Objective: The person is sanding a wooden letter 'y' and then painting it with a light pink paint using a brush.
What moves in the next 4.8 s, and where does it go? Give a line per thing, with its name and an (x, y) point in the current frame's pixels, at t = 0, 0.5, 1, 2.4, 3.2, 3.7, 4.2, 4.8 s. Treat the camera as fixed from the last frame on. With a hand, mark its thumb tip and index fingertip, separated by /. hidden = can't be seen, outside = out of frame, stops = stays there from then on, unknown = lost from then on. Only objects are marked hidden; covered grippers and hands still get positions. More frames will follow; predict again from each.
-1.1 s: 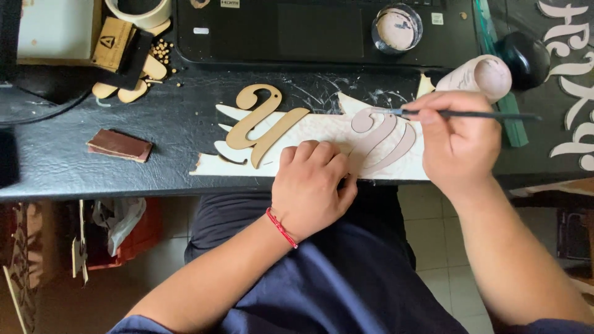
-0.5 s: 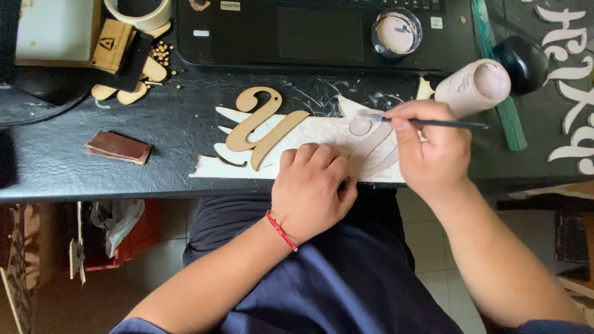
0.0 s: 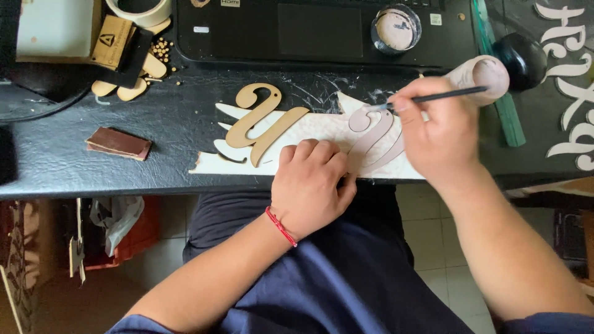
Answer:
thin black paintbrush: (429, 98) (453, 105) (453, 105) (443, 129) (483, 109) (497, 116) (558, 188) (550, 217)
pink painted wooden letter: (377, 137) (378, 137) (378, 137) (376, 140) (391, 144) (393, 144) (400, 143) (431, 146)
left hand: (354, 174)/(340, 167) (352, 173)/(337, 173) (353, 174)/(340, 168) (352, 173)/(339, 169) (354, 174)/(342, 168) (367, 178)/(344, 161) (373, 180)/(372, 155) (394, 172)/(410, 146)
right hand: (398, 95)/(402, 94) (419, 97)/(421, 100) (419, 93)/(419, 96) (407, 121)/(416, 121) (455, 105)/(463, 103) (475, 114)/(485, 108) (578, 192)/(585, 187) (577, 225)/(572, 216)

